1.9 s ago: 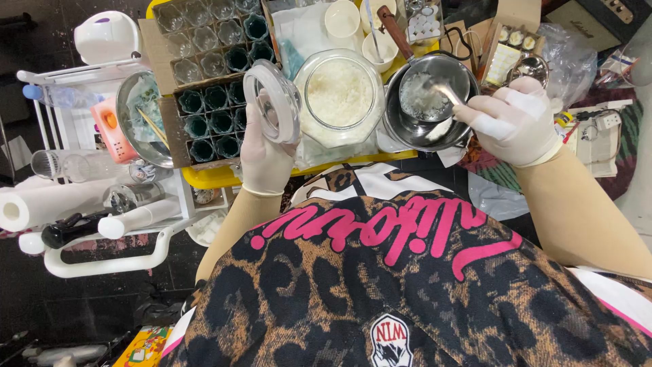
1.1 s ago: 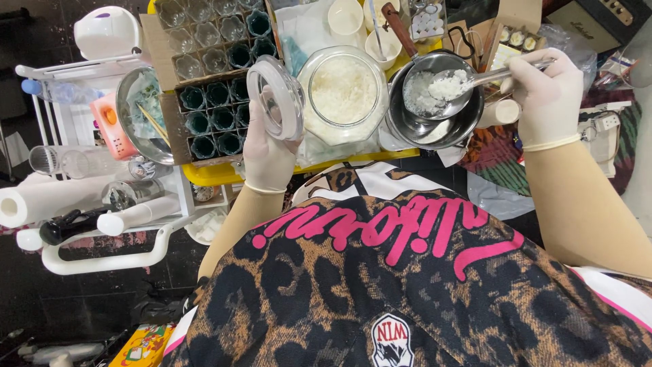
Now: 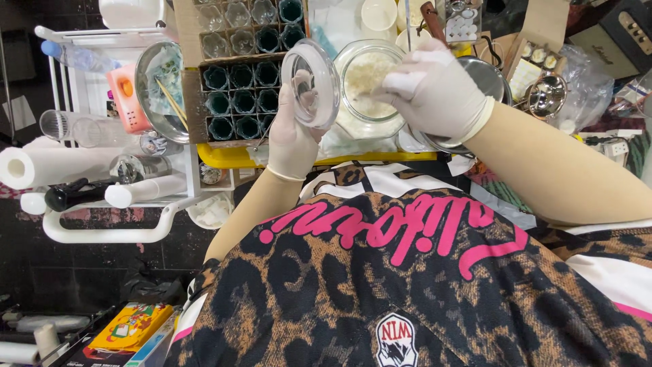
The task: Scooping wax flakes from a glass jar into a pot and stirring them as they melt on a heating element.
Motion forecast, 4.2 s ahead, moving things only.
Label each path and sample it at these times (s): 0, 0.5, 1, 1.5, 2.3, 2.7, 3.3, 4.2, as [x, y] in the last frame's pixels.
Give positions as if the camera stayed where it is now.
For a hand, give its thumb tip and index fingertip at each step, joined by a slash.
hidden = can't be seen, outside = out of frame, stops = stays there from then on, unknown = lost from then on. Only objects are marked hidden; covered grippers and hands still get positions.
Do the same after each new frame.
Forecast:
clear glass jar lid: [311, 84] [309, 83] [306, 82] [303, 81] [302, 81] [300, 82] [301, 86] [295, 90]
metal spoon: [373, 96] [373, 77] [374, 78] [392, 68] [401, 61] [414, 56] [507, 72] [481, 106]
right hand: [380, 99]/[387, 96] [386, 83]/[385, 82] [378, 62]/[380, 66] [409, 45]/[410, 48] [423, 36]/[421, 39] [438, 32]/[435, 38] [531, 65]/[533, 62] [496, 123]/[483, 120]

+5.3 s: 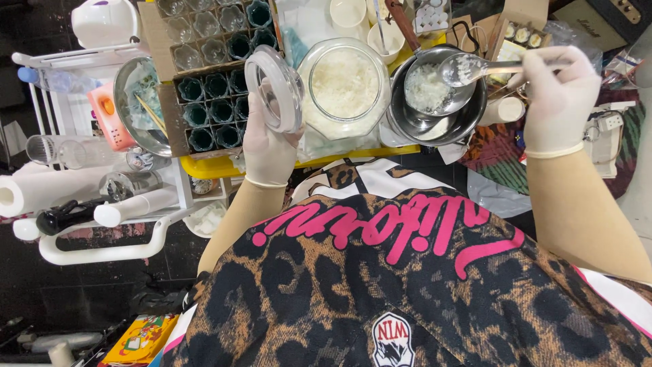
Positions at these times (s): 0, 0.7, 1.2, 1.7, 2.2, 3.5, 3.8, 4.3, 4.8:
metal spoon: [501, 67] [342, 75] [347, 71] [354, 65] [364, 57] [370, 52] [369, 54] [367, 60] [371, 54]
right hand: [529, 60]/[527, 64] [362, 85]/[350, 83] [341, 78]/[348, 76] [357, 50]/[361, 52] [372, 35]/[372, 38] [378, 31]/[377, 36] [373, 36]/[374, 40] [371, 39]/[373, 43] [385, 27]/[381, 34]

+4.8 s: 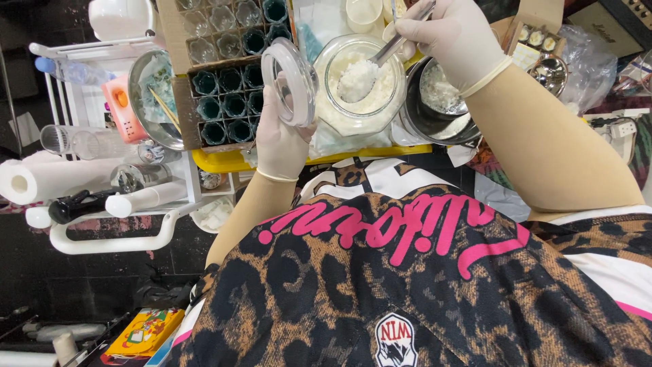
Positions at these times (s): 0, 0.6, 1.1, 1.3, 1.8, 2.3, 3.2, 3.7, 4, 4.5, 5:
metal spoon: [387, 51] [386, 56] [462, 28] [500, 47] [477, 90] [481, 95] [478, 102] [517, 78] [509, 82] [471, 104] [504, 80]
right hand: [403, 24]/[398, 31] [393, 33]/[397, 39] [490, 12]/[483, 14] [527, 27]/[525, 29] [497, 101]/[485, 104] [494, 113]/[479, 110] [491, 124]/[478, 117] [524, 91]/[522, 93] [542, 78]/[536, 78] [490, 126]/[469, 116] [513, 96]/[509, 97]

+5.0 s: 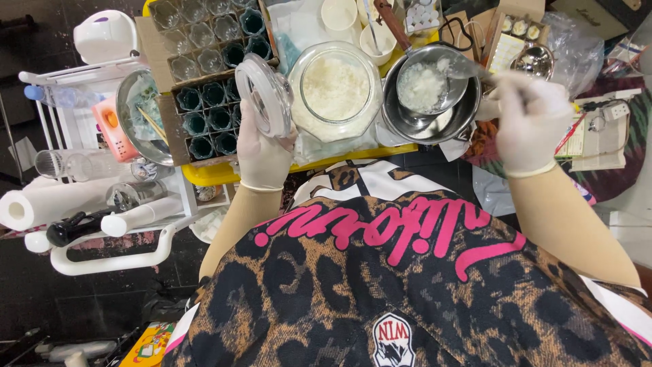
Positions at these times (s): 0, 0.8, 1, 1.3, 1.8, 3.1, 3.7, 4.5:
metal spoon: [482, 73] [372, 72] [337, 75] [333, 92] [343, 77] [462, 83] [489, 68] [336, 88]
right hand: [492, 88]/[488, 90] [406, 74]/[393, 71] [357, 88]/[349, 89] [345, 97]/[340, 99] [343, 66]/[343, 66] [473, 84]/[470, 82] [512, 65]/[509, 62] [332, 85]/[336, 83]

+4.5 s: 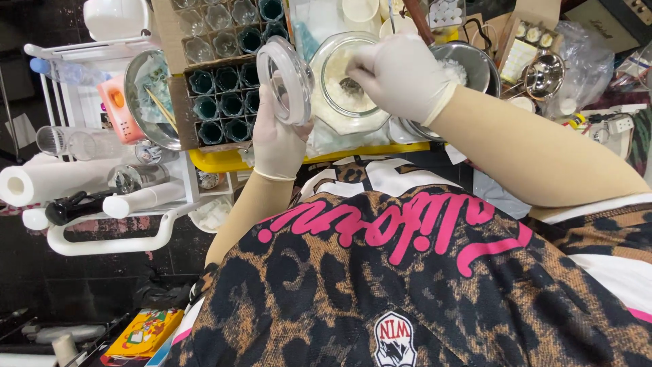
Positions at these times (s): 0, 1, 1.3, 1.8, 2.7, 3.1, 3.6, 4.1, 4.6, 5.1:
clear glass jar lid: [285, 81] [280, 80] [282, 81] [283, 82] [278, 79] [285, 80] [300, 84] [305, 85] [311, 86] [331, 70]
metal spoon: [354, 82] [384, 61] [390, 56] [500, 58] [494, 86] [518, 59] [378, 78] [383, 73] [386, 92] [401, 83]
left hand: [261, 87]/[287, 72] [256, 85]/[284, 66] [258, 86]/[286, 67] [259, 85]/[286, 66] [257, 82]/[289, 63] [263, 81]/[290, 63] [274, 86]/[304, 71] [277, 86]/[306, 70] [283, 85]/[310, 71] [299, 76]/[301, 43]
right hand: [351, 78]/[355, 76] [399, 41]/[395, 44] [411, 32]/[405, 37] [531, 52]/[521, 50] [500, 87]/[499, 91] [560, 55]/[551, 53] [389, 98]/[373, 88] [405, 100]/[382, 90] [398, 87]/[389, 85] [454, 53]/[436, 24]

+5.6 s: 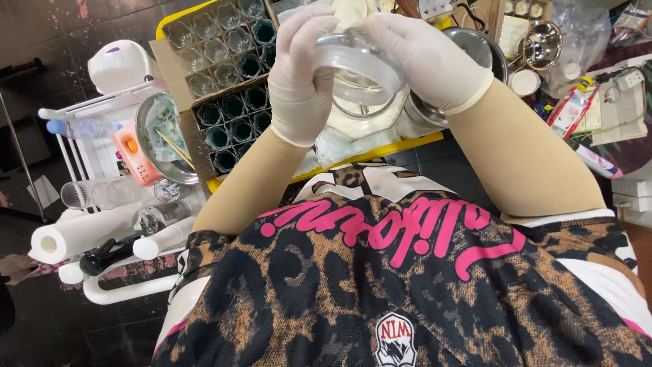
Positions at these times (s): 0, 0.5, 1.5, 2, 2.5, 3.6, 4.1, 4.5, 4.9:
clear glass jar lid: [357, 64] [365, 71] [366, 80] [363, 79] [360, 78] [391, 56] outside outside outside
metal spoon: [363, 104] hidden hidden hidden hidden [381, 90] [603, 7] outside outside
glass jar of wax flakes: [364, 90] [364, 90] [355, 93] [352, 93] [347, 93] [461, 93] hidden outside outside
left hand: [333, 50]/[330, 21] [336, 107]/[300, 46] [366, 150]/[311, 66] [362, 143]/[323, 75] [372, 148]/[308, 79] [381, 175]/[294, 70] [546, 159]/outside outside outside
right hand: [373, 26]/[348, 33] [355, 86]/[365, 51] [349, 93]/[365, 58] [347, 107]/[365, 48] [357, 140]/[370, 29] [370, 137]/outside [620, 124]/outside outside outside

